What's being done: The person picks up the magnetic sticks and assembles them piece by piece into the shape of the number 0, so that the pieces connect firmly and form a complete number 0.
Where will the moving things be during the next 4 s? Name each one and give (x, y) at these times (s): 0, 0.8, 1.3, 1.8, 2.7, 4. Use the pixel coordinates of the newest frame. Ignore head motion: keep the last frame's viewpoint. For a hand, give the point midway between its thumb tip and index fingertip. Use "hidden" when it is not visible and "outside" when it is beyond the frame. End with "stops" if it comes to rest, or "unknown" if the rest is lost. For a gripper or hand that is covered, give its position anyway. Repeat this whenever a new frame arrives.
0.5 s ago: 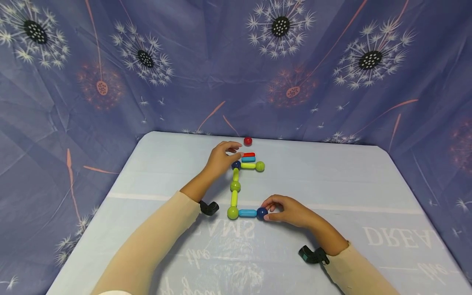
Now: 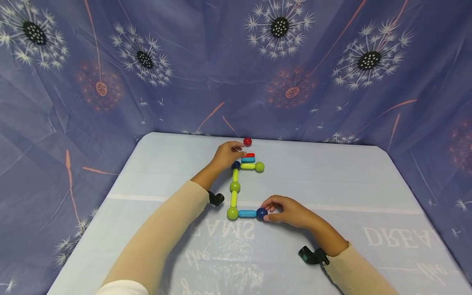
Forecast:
red magnetic stick: (249, 155) (248, 155) (247, 155) (246, 154) (244, 150) (244, 146)

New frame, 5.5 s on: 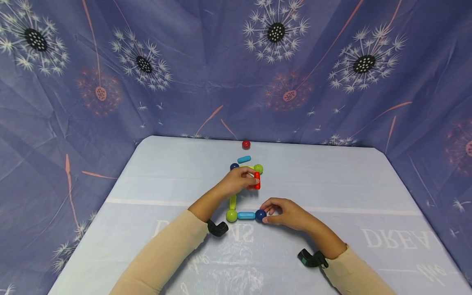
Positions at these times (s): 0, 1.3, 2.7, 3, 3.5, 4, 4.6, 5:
red magnetic stick: (257, 180) (261, 201) stops
left hand: (259, 179) (263, 201) (251, 167) (248, 158) (245, 154) (244, 157) stops

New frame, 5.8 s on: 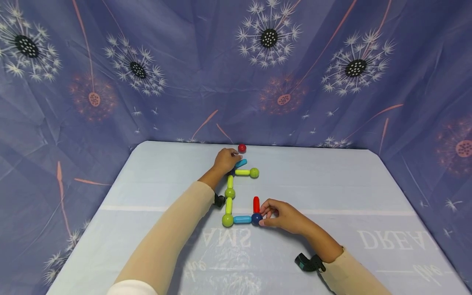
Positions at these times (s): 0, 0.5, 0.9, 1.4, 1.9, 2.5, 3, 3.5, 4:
red magnetic ball: (242, 148) (244, 147) (243, 150) (240, 154) (240, 149) (246, 160) (249, 171) (250, 178) (250, 183)
left hand: (240, 156) (242, 148) (246, 151) (243, 154) (244, 147) (248, 159) (251, 171) (253, 179) (253, 185)

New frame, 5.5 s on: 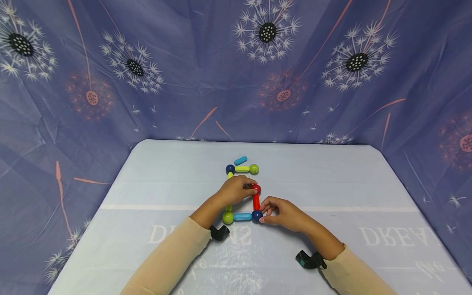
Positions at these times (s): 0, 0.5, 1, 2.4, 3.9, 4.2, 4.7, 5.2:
left hand: (257, 189) (252, 181) (237, 181) (235, 188) stops
right hand: (260, 218) (260, 218) (260, 218) (262, 193) (240, 160) (240, 162) (242, 163) (244, 157)

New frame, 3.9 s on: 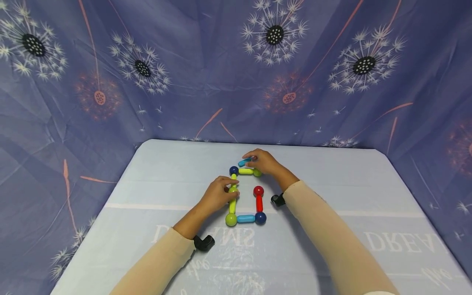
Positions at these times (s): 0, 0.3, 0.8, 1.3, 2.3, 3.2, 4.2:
light blue magnetic stick: (245, 162) (245, 163) (246, 165) (249, 158) (256, 170) (258, 179) hidden
right hand: (244, 162) (244, 164) (246, 165) (248, 159) (256, 168) (259, 176) unknown

